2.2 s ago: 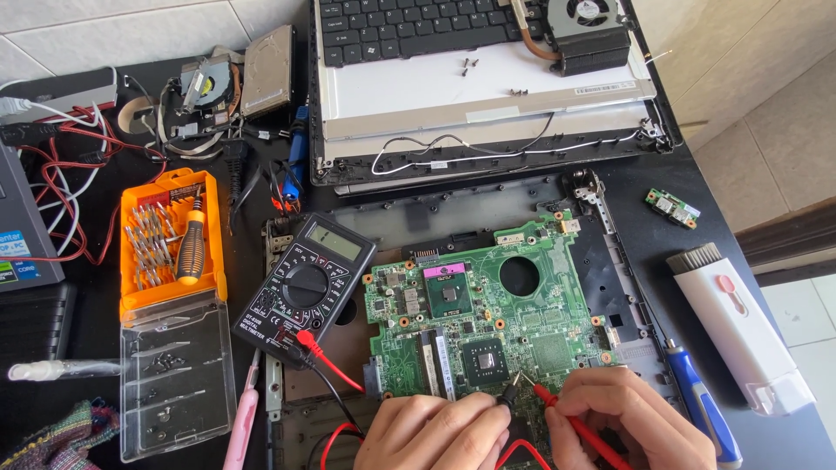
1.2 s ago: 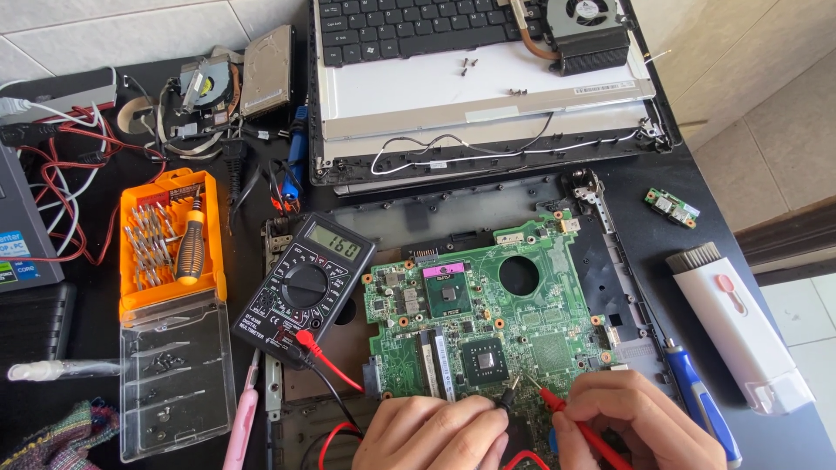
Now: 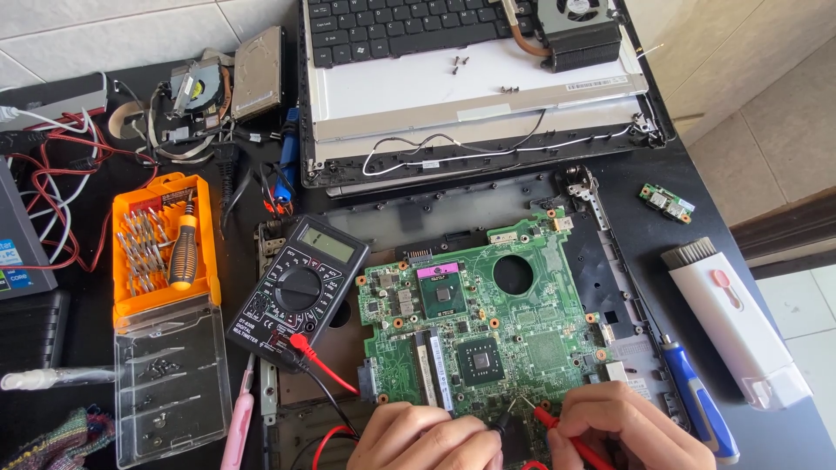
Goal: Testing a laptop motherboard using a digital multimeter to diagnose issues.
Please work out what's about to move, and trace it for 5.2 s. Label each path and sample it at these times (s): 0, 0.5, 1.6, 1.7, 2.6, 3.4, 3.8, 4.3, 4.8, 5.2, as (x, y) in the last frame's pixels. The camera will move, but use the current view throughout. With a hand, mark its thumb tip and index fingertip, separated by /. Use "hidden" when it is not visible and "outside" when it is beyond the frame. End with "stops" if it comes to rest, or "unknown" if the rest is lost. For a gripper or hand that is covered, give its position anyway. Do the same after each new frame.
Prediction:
red multimeter probe: (572, 440) (572, 441) (573, 443) (574, 443) (573, 442) (580, 426) (535, 389) (522, 368) stops
black multimeter probe: (499, 422) (501, 420) (503, 421) (503, 421) (503, 419) (435, 401) (430, 392) (430, 361) stops
left hand: (485, 431)/(495, 450) (481, 431)/(494, 447) (481, 433)/(497, 450) (478, 431)/(495, 450) (474, 435)/(493, 451) (441, 425)/(433, 424) (434, 396)/(448, 368) (435, 372)/(442, 346) (432, 373)/(441, 351) (431, 376)/(442, 354)
right hand: (544, 422)/(559, 448) (549, 421)/(558, 450) (544, 426)/(557, 453) (543, 427)/(556, 454) (546, 423)/(555, 454) (544, 428)/(569, 419) (514, 385)/(496, 376) (504, 356)/(478, 346) (504, 360)/(482, 353) (505, 361)/(483, 353)

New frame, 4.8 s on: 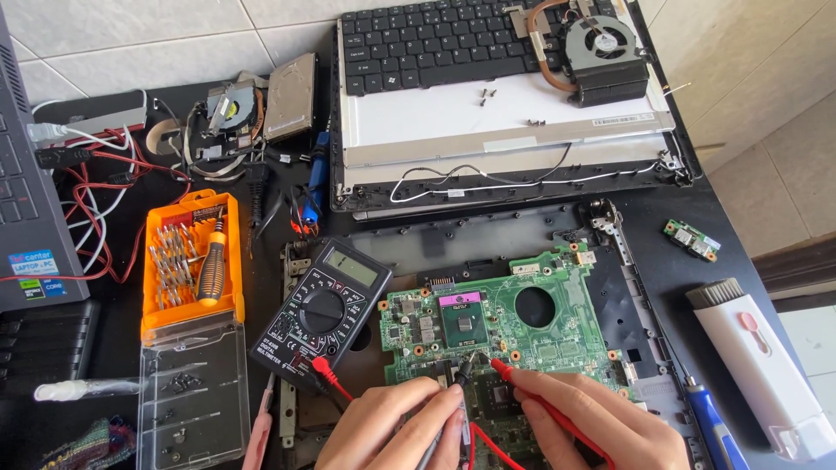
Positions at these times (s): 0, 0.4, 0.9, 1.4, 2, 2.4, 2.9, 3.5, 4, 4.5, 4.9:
left hand: (455, 407)/(464, 384) (454, 409)/(465, 388) (456, 410)/(466, 397) (458, 411)/(465, 400) (457, 418)/(468, 401) (466, 424)/(474, 395) (456, 419)/(473, 402) stops

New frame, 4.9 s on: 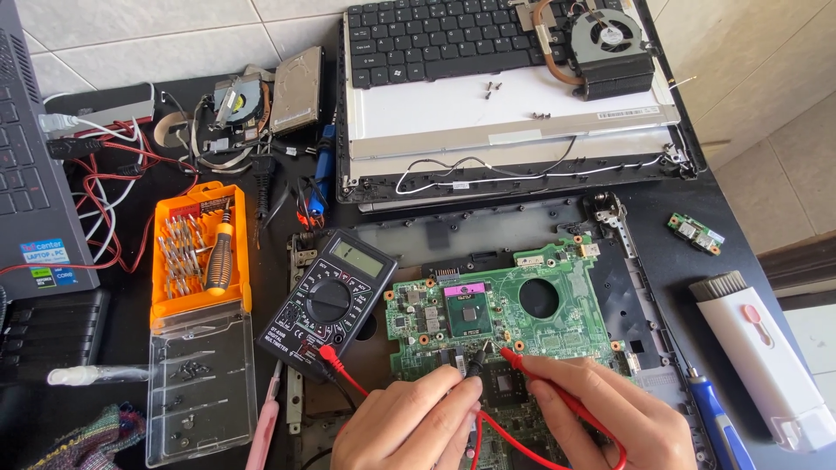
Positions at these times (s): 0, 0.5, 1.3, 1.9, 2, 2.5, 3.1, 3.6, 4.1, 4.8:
red multimeter probe: (558, 388) (558, 388) (560, 387) (561, 385) (569, 385) stops
right hand: (539, 380)/(513, 372) (541, 380)/(516, 375) (542, 379)/(518, 375) (546, 375)/(522, 374) (549, 374)/(525, 375) (551, 377)/(525, 381) (553, 376)/(527, 378) (554, 380)/(529, 386) (562, 378)/(532, 385) (555, 382)/(531, 386)

